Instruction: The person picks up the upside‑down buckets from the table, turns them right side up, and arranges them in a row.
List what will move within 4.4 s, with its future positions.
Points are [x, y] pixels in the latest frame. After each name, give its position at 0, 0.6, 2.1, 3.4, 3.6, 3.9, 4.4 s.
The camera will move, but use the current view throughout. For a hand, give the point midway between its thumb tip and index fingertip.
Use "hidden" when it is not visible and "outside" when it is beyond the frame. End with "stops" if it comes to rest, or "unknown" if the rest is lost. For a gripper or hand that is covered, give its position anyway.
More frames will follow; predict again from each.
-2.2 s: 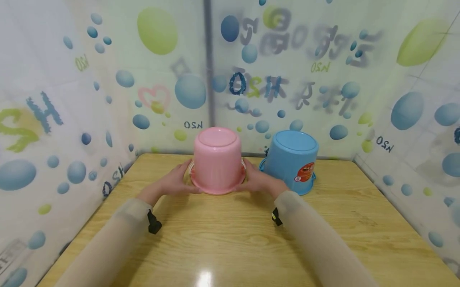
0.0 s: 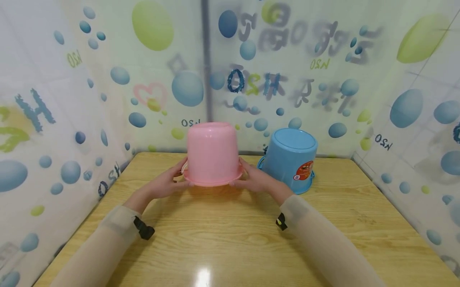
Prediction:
pink plastic bucket: [213, 155] [213, 142] [212, 147] [213, 160] [213, 161] [213, 162] [213, 158]
left hand: [187, 168] [185, 161] [180, 154] [181, 151] [181, 150] [183, 149] [184, 144]
right hand: [229, 167] [231, 163] [239, 153] [241, 152] [241, 150] [239, 146] [239, 141]

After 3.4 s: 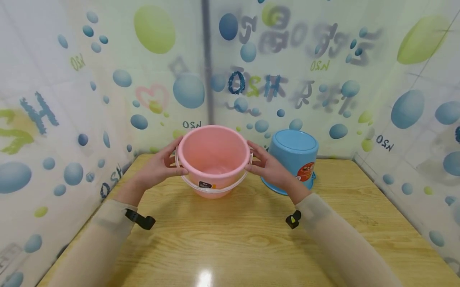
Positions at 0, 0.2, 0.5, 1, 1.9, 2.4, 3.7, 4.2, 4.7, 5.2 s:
pink plastic bucket: [213, 161] [214, 162] [214, 163] [214, 160] [213, 153] stops
left hand: [182, 152] [183, 151] [184, 150] [185, 146] [183, 139] [182, 137] [234, 163] [261, 178] [267, 173] [265, 171]
right hand: [242, 153] [242, 152] [240, 147] [240, 142] [238, 136] [236, 135] [276, 167] [309, 173] [313, 175] [306, 177]

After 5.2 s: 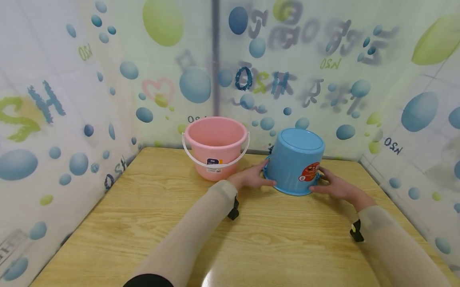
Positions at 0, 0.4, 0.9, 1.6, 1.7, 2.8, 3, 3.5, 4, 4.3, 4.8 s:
blue plastic bucket: [295, 162] [295, 159] [297, 151] [295, 143] [295, 143] [299, 151] [300, 150] [299, 147] [299, 149] [299, 155] [298, 167]
left hand: [269, 170] [268, 168] [269, 161] [267, 156] [266, 155] [268, 147] stops
right hand: [311, 177] [311, 173] [316, 163] [319, 155] [319, 156] [330, 151] [332, 150] [327, 155] stops

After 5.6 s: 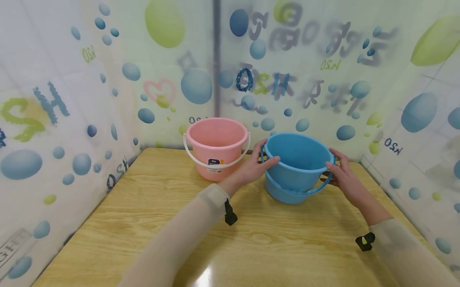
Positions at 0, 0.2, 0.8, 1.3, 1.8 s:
blue plastic bucket: [297, 167] [297, 166] [296, 162] [296, 159] [297, 158]
left hand: [268, 147] [269, 146] [269, 141] [268, 137] [267, 136]
right hand: [326, 155] [326, 154] [325, 149] [325, 147] [326, 146]

